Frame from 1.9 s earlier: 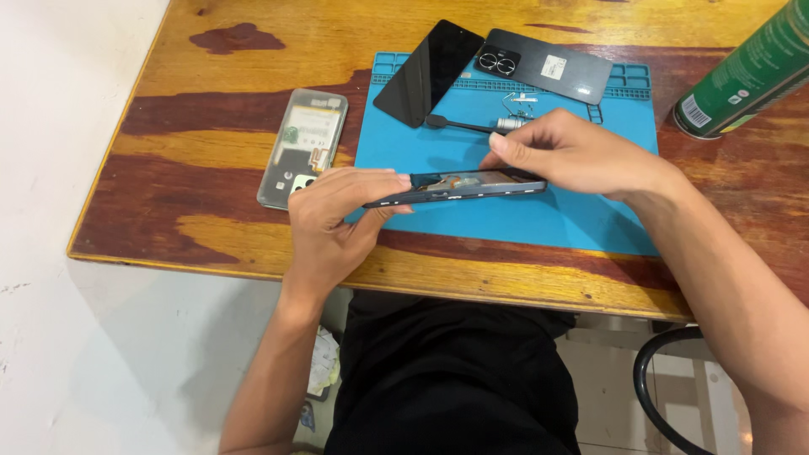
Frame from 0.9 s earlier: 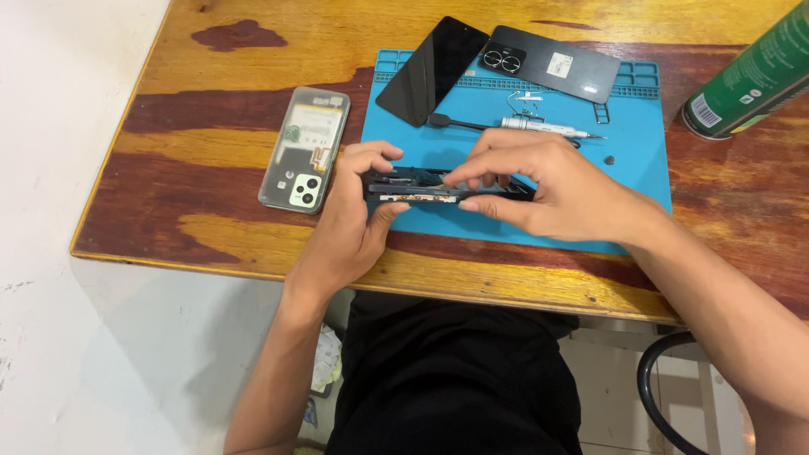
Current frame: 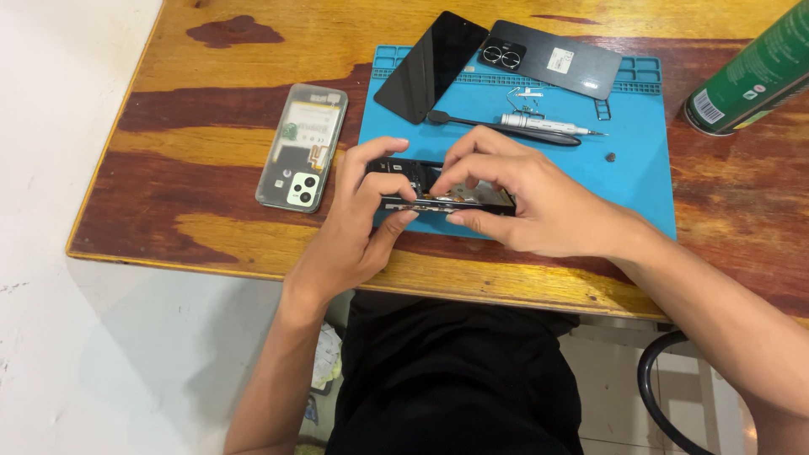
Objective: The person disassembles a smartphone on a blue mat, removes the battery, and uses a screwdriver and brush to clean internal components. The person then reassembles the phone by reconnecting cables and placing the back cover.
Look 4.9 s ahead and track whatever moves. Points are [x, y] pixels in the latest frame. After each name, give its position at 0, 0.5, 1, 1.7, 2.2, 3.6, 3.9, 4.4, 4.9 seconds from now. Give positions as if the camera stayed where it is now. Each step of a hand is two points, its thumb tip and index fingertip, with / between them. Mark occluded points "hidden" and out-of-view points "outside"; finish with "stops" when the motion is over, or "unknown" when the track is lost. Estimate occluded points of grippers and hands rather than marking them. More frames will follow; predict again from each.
left hand: [416, 211]/[409, 193] [419, 214]/[409, 196] [421, 216]/[414, 192] [417, 214]/[413, 197] [417, 216]/[393, 201] [417, 211]/[395, 195] [418, 213]/[391, 193] [420, 212]/[394, 184] [418, 209]/[389, 191]
right hand: [454, 226]/[437, 198] [454, 226]/[440, 209] [454, 232]/[446, 212] [452, 235]/[457, 220] [454, 233]/[461, 221] [455, 237]/[441, 219] [455, 233]/[447, 217] [456, 224]/[439, 206] [456, 226]/[440, 206]

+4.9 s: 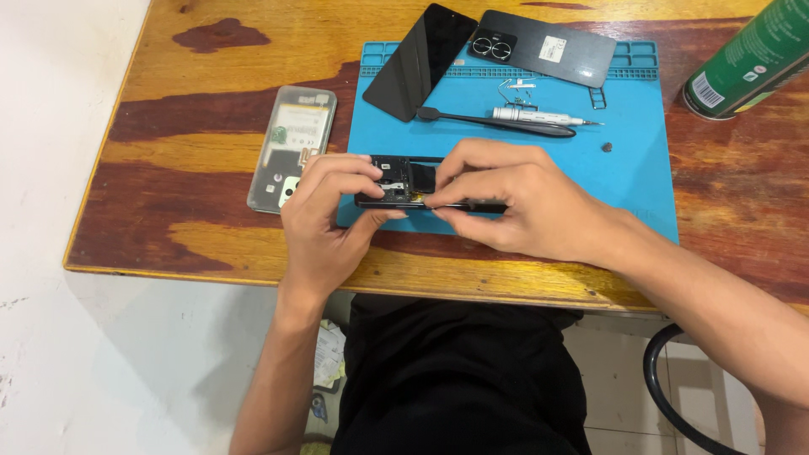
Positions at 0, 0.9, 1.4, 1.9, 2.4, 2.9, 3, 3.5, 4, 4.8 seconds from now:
opened smartphone with exposed battery: [429, 183] [430, 186] [437, 186] [445, 182] [438, 178] [431, 175] [435, 176] [442, 178] [420, 185] [419, 190]
left hand: [407, 206]/[376, 189] [407, 209]/[375, 194] [402, 207]/[375, 191] [398, 205]/[372, 198] [398, 192]/[371, 182] [395, 199]/[393, 169] [401, 196]/[399, 176] [407, 193]/[408, 178] [406, 200]/[403, 185] [397, 205]/[397, 189]
right hand: [445, 222]/[428, 202] [446, 227]/[434, 207] [464, 223]/[470, 214] [473, 219]/[475, 199] [498, 210]/[473, 182] [487, 203]/[464, 155] [489, 204]/[471, 155] [475, 205]/[467, 165] [433, 210]/[427, 191] [445, 212]/[439, 196]

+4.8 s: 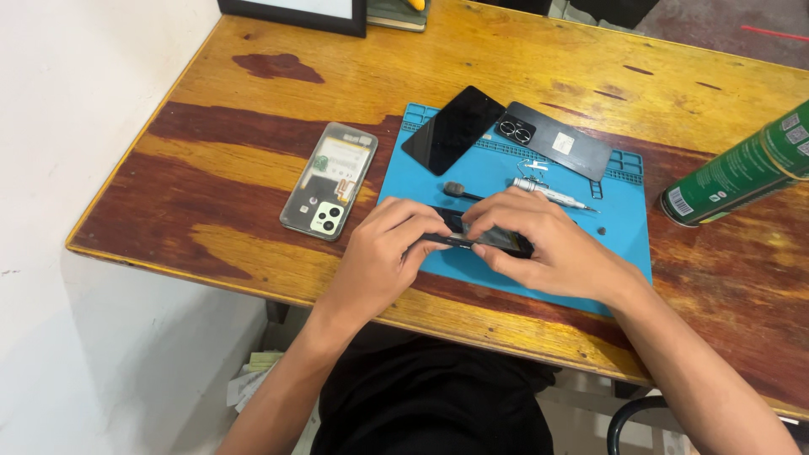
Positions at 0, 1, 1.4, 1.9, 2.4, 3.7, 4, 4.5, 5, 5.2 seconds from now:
opened smartphone with exposed battery: [460, 233] [461, 242] [463, 243] [462, 242] [469, 226] [480, 214] stops
black cleaning brush: [474, 196] [474, 196] [474, 196] [474, 196] [474, 196] [507, 184] [537, 199] stops
left hand: [438, 242]/[444, 228] [438, 270]/[438, 257] [434, 265]/[439, 244] [431, 260]/[435, 246] [438, 274]/[451, 233] [451, 240]/[457, 225] [453, 244]/[453, 231] [456, 243]/[456, 232] [446, 244]/[459, 234] [449, 243]/[462, 234]
right hand: [479, 256]/[474, 242] [489, 296]/[481, 212] [491, 286]/[483, 219] [485, 286]/[479, 220] [486, 268]/[474, 216] [490, 250]/[488, 234] [492, 254]/[491, 240] [483, 247]/[478, 235] [492, 257]/[486, 237] [488, 253]/[484, 225]

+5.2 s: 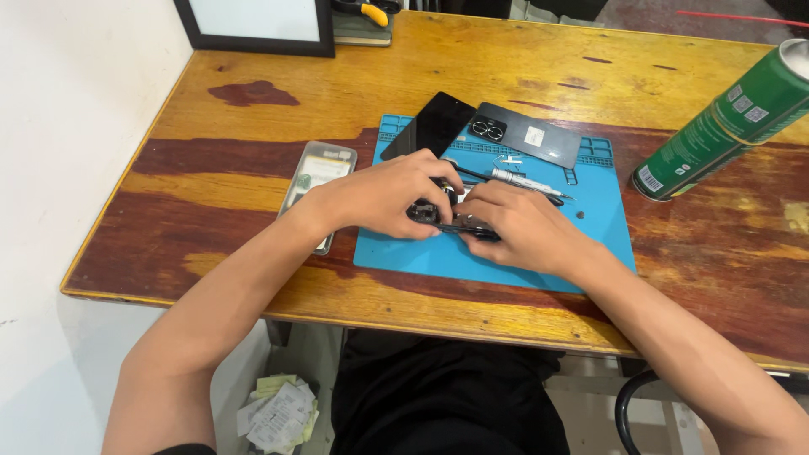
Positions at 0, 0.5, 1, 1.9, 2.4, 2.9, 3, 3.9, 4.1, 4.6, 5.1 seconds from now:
right hand: [469, 243]/[461, 217] [464, 240]/[462, 225] [464, 234]/[460, 219] [457, 231]/[455, 223] [460, 234]/[457, 221] [460, 236]/[458, 222] stops

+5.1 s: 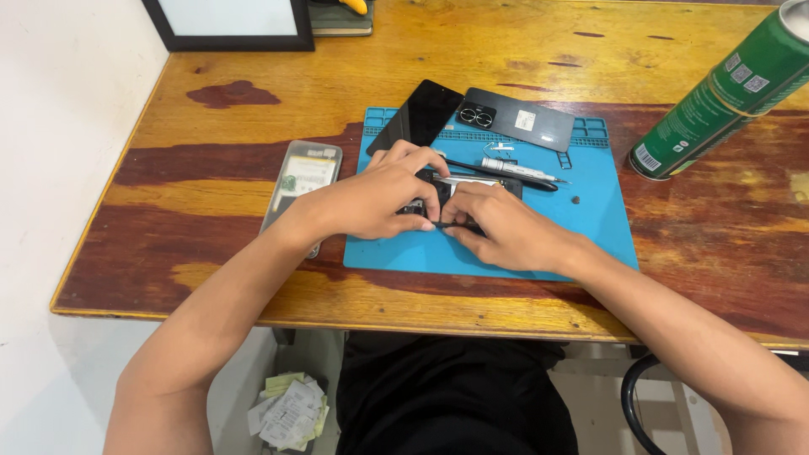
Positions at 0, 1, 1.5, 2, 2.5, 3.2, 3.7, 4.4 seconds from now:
opened smartphone with exposed battery: [446, 200] [446, 196] [446, 191] [446, 191] [460, 189] [472, 172] [463, 156] [456, 154]
black cleaning brush: [496, 173] [496, 173] [496, 173] [453, 155] [472, 165] stops
silver precision screwdriver: [520, 171] [520, 171] [520, 171] [508, 139] stops
left hand: [427, 234]/[425, 228] [428, 232]/[429, 203] [429, 226]/[443, 166] [425, 228]/[429, 158] [428, 213]/[437, 166] [422, 156]/[447, 157] [403, 127]/[418, 123] [397, 114]/[420, 138]
right hand: [450, 236]/[449, 225] [448, 234]/[463, 173] [458, 230]/[457, 167] [475, 227]/[478, 163] [498, 154]/[487, 167] [508, 149]/[511, 174] [516, 121]/[498, 146] [524, 128]/[509, 146]

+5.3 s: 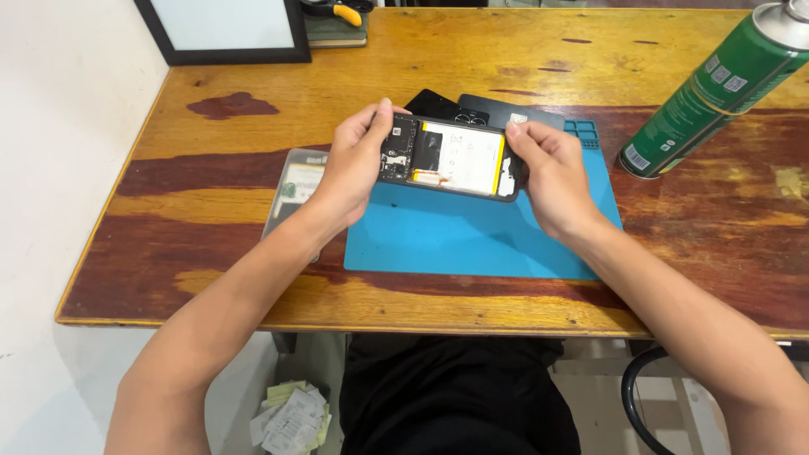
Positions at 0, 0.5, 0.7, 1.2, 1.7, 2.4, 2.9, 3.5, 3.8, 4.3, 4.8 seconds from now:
opened smartphone with exposed battery: [447, 157] [448, 160] [447, 160] [458, 153] [459, 147] [451, 164] [453, 194] [446, 207] [439, 172] [447, 183] [462, 184]
left hand: [387, 101]/[414, 118] [398, 141]/[424, 140] [401, 142]/[428, 142] [422, 155]/[432, 137] [419, 141]/[425, 125] [436, 157]/[431, 119] [446, 192]/[450, 186] [445, 184]/[441, 174] [412, 129]/[420, 117] [435, 183]/[441, 167] [442, 174]/[443, 164]
right hand: [512, 126]/[496, 146] [486, 175]/[485, 139] [490, 176]/[482, 149] [505, 161]/[497, 144] [509, 145]/[507, 130] [494, 165]/[500, 165] [464, 204]/[476, 187] [456, 216]/[481, 226] [460, 200]/[493, 213] [459, 200]/[469, 188] [473, 184]/[487, 161]

